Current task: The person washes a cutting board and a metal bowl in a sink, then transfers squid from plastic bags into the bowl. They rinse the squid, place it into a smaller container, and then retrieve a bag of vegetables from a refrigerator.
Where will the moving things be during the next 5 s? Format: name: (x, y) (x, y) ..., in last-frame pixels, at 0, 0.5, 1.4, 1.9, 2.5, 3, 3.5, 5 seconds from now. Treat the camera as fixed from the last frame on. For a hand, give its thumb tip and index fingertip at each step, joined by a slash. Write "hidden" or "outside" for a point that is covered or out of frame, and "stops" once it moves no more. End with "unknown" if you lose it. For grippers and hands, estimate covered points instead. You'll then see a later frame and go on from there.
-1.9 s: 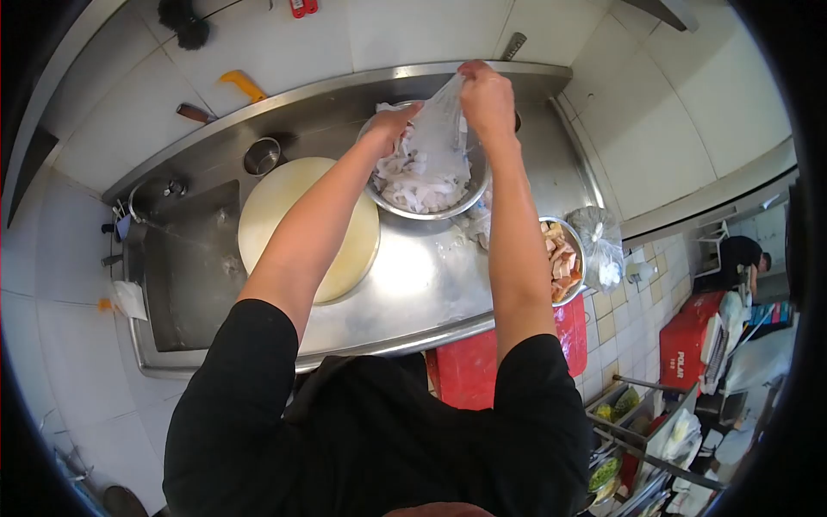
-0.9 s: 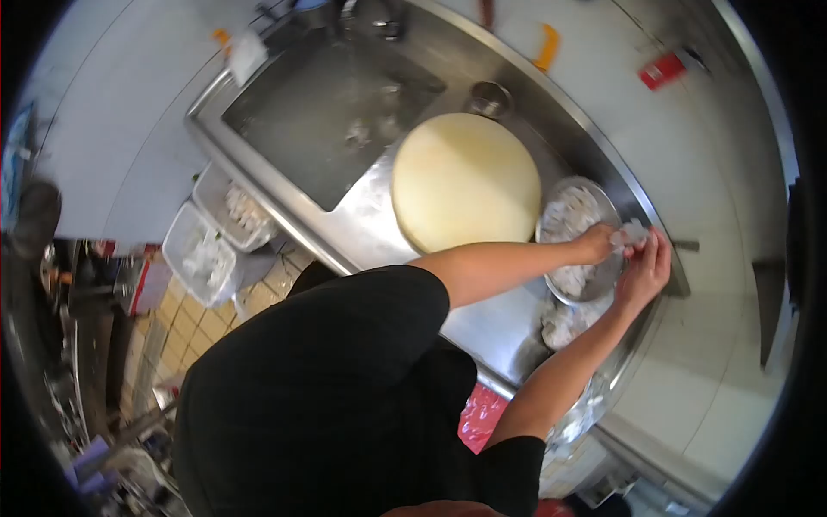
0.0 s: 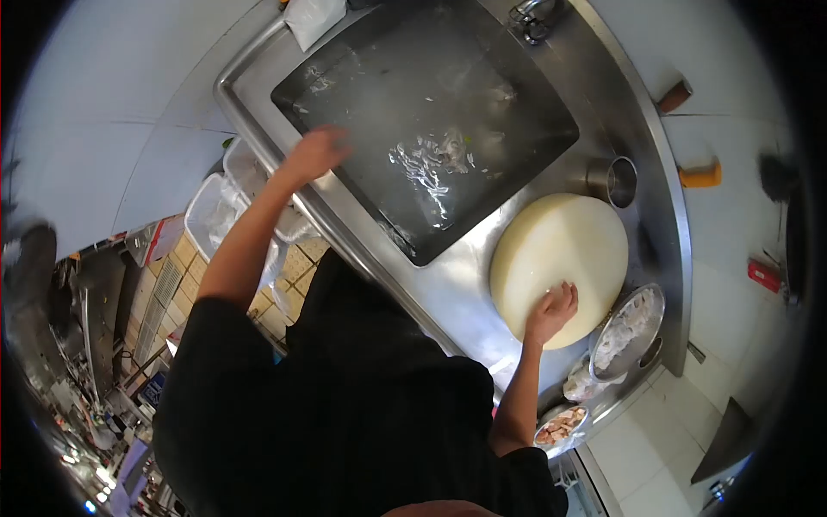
clear plastic squid bag: hidden hidden hidden (367, 141) (442, 140) (627, 274) (650, 339) (672, 380)
left hand: (344, 151)/(339, 131) (439, 157)/(437, 142) (373, 138)/(369, 134) (359, 132)/(354, 134) (438, 120)/(433, 126) (653, 279)/(643, 274) (663, 323)/(663, 316) (674, 371)/(672, 359)
right hand: (554, 291)/(566, 285) (556, 289)/(568, 283) (558, 287)/(570, 284) (558, 291)/(571, 285) (561, 293)/(573, 290) (614, 285)/(630, 272) (632, 362)/(645, 352) (696, 403)/(698, 389)

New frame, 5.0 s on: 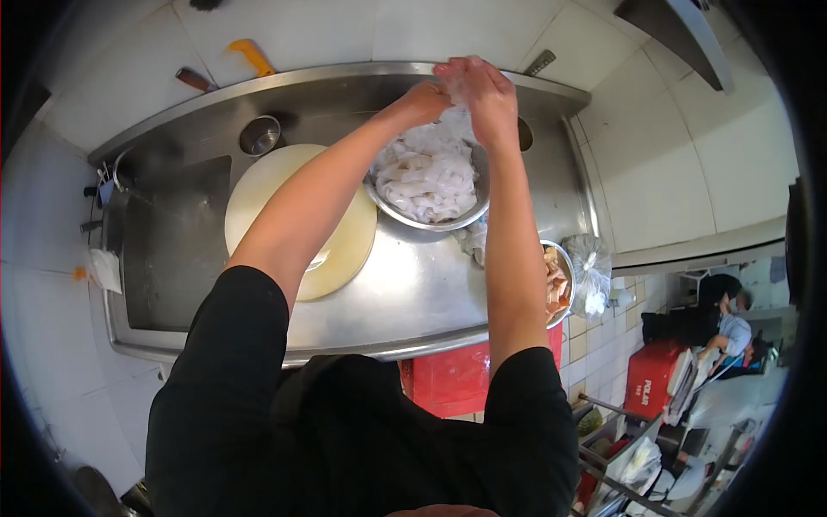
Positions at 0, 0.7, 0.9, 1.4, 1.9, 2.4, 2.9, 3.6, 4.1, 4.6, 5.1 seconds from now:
clear plastic squid bag: (452, 110) (298, 148) (179, 263) hidden hidden hidden hidden hidden hidden hidden hidden
left hand: (456, 105)/(449, 106) (282, 164)/(286, 156) (179, 297)/(177, 292) (175, 427)/(168, 423) (196, 313)/(193, 307) unknown
right hand: (480, 62)/(462, 60) (449, 178)/(445, 163) (456, 174)/(457, 164) (449, 158)/(473, 136) (362, 204)/(372, 185) (276, 242)/(287, 223) stops

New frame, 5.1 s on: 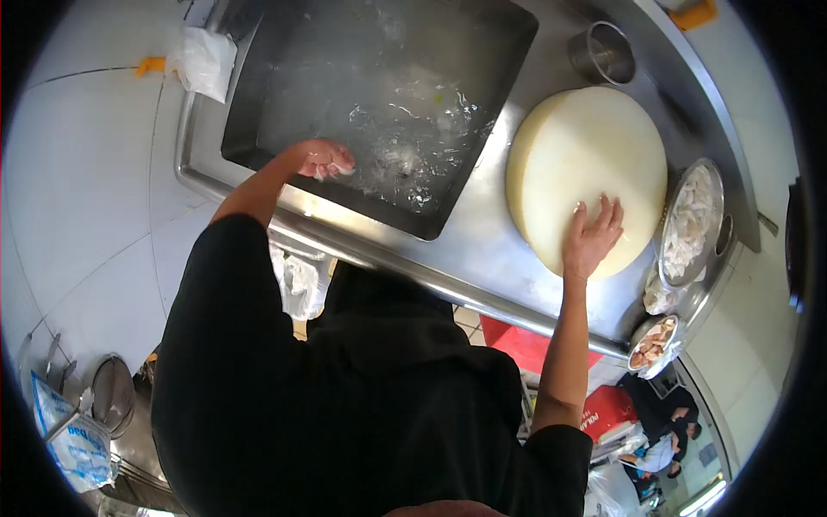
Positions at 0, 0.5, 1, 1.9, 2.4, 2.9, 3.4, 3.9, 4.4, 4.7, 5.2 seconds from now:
empty steel bowl: hidden hidden hidden hidden hidden (535, 478) (406, 421) (432, 447) (511, 486) (525, 465) (567, 482)
left hand: (349, 167)/(349, 170) (633, 182)/(635, 173) (714, 282)/(723, 261) (330, 273)/(336, 243) (282, 249)/(288, 208) unknown
right hand: (583, 206)/(604, 196) (590, 221)/(613, 209) (582, 232)/(608, 216) unknown

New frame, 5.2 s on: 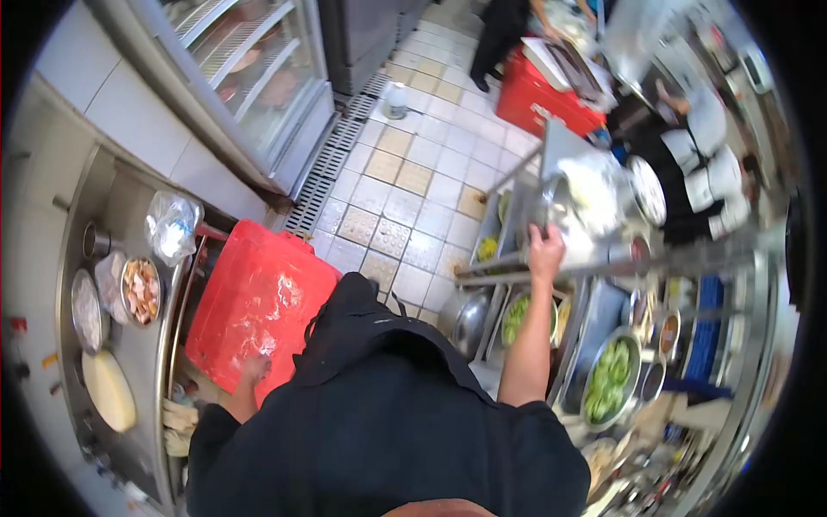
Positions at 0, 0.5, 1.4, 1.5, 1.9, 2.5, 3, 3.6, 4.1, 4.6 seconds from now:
empty steel bowl: (553, 212) (572, 213) hidden hidden hidden hidden hidden hidden hidden hidden
left hand: (272, 365)/(274, 360) (316, 211)/(313, 214) (365, 137)/(363, 137) (371, 118)/(369, 119) (407, 19)/(404, 22) outside outside outside outside outside
right hand: (533, 229)/(539, 233) (539, 221)/(553, 219) (477, 30)/(476, 31) (477, 29)/(476, 30) (472, 7)/(472, 11) outside outside outside outside outside

